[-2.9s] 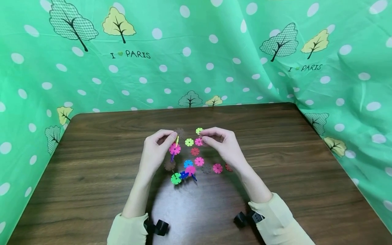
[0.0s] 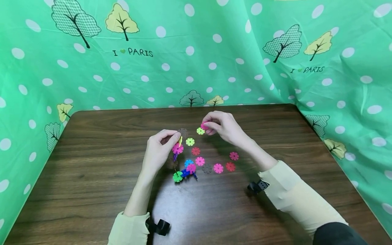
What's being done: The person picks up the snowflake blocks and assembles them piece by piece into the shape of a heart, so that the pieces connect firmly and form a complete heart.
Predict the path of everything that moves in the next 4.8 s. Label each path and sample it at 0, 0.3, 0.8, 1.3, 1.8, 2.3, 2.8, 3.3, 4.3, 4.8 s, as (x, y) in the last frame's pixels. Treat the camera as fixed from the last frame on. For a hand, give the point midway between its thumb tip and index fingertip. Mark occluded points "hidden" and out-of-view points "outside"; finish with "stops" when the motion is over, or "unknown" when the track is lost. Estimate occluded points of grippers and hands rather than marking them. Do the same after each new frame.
pink snowflake block: (204, 127) (202, 125) (200, 123) (197, 122) (193, 125) (192, 127) (191, 125) (188, 126) stops
right hand: (209, 126) (208, 124) (205, 124) (200, 123) (196, 126) stops

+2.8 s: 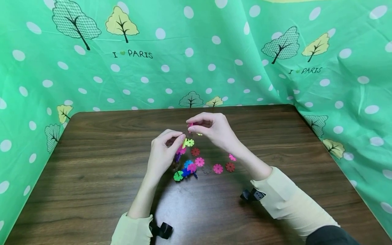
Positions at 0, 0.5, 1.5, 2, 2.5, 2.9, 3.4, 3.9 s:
left hand: (190, 137) (189, 136) (190, 136) (190, 136) (187, 134) (186, 134) stops
right hand: (193, 127) (192, 127) (194, 127) (193, 126) (199, 122) (204, 123) (205, 124) (204, 128)

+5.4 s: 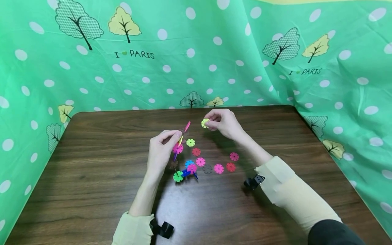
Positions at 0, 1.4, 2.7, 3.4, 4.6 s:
yellow snowflake block: (205, 123) (198, 119) stops
right hand: (210, 123) (203, 117) (200, 119) (203, 118) (203, 119)

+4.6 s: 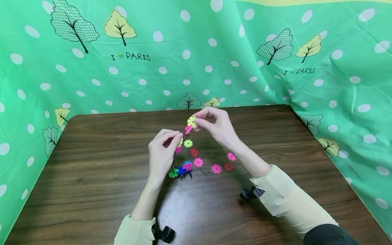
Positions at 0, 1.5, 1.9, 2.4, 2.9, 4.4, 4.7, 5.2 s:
multicolored snowflake block chain: (175, 157) (174, 147) (176, 147) (183, 140) (189, 133) (186, 154) (182, 159) (176, 164)
pink snowflake block: (188, 129) (163, 119) (166, 122) (170, 125) (174, 129) (202, 178) stops
yellow snowflake block: (192, 122) (160, 109) (165, 111) (167, 118) (171, 128) (209, 185) stops
left hand: (188, 134) (169, 127) (172, 128) (177, 128) (181, 132) (181, 129) (181, 131) (181, 135)
right hand: (200, 119) (199, 146) (201, 145) (207, 136) (213, 130) (199, 133) (194, 136) (186, 141)

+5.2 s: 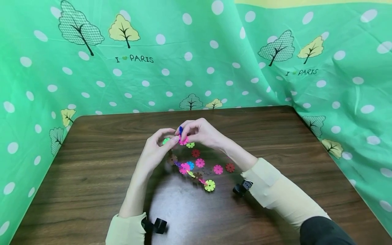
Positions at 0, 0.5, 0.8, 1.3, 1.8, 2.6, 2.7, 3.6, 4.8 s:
multicolored snowflake block chain: (178, 164) (173, 164) stops
pink snowflake block: (203, 181) (196, 181) (199, 174) (194, 174) (193, 175) (193, 177) (194, 177) (196, 176) (193, 174)
yellow snowflake block: (209, 185) (203, 185) (206, 176) (200, 176) (199, 177) (200, 178) (200, 179) (203, 178) (199, 176)
yellow snowflake block: (190, 144) (190, 144) (190, 144) (190, 144) (190, 144) (192, 143) (192, 143) (192, 124) (183, 126)
left hand: (183, 135) (179, 137) (177, 137) (175, 137) (176, 138) (178, 140) (179, 140) (185, 141) (185, 141)
right hand: (188, 141) (185, 140) (186, 134) (192, 137) (194, 144) (197, 145) (198, 145) (198, 122) (189, 125)

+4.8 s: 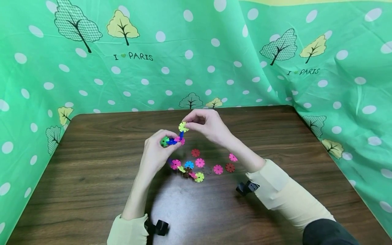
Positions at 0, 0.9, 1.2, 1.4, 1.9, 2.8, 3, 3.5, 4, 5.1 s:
multicolored snowflake block chain: (171, 163) (171, 164) (171, 164) (172, 164) (170, 168) (161, 168) (162, 168) (162, 167) (162, 167) (168, 167)
pink snowflake block: (193, 175) (192, 176) (192, 176) (195, 176) (194, 177) (186, 179) (186, 179) (187, 178) (188, 177) (193, 178)
yellow snowflake block: (183, 127) (183, 128) (182, 129) (180, 128) (176, 132) (169, 131) (169, 131) (168, 131) (169, 131) (175, 132)
red snowflake block: (195, 153) (195, 153) (195, 153) (195, 153) (195, 153) (195, 153) (195, 153) (195, 153) (195, 153) (203, 138)
left hand: (186, 141) (186, 143) (186, 141) (186, 138) (181, 135) (173, 133) (173, 134) (172, 133) (173, 133) (179, 134)
right hand: (190, 125) (189, 127) (188, 126) (187, 126) (182, 129) (195, 134) (197, 139) (198, 150) (199, 154) (206, 140)

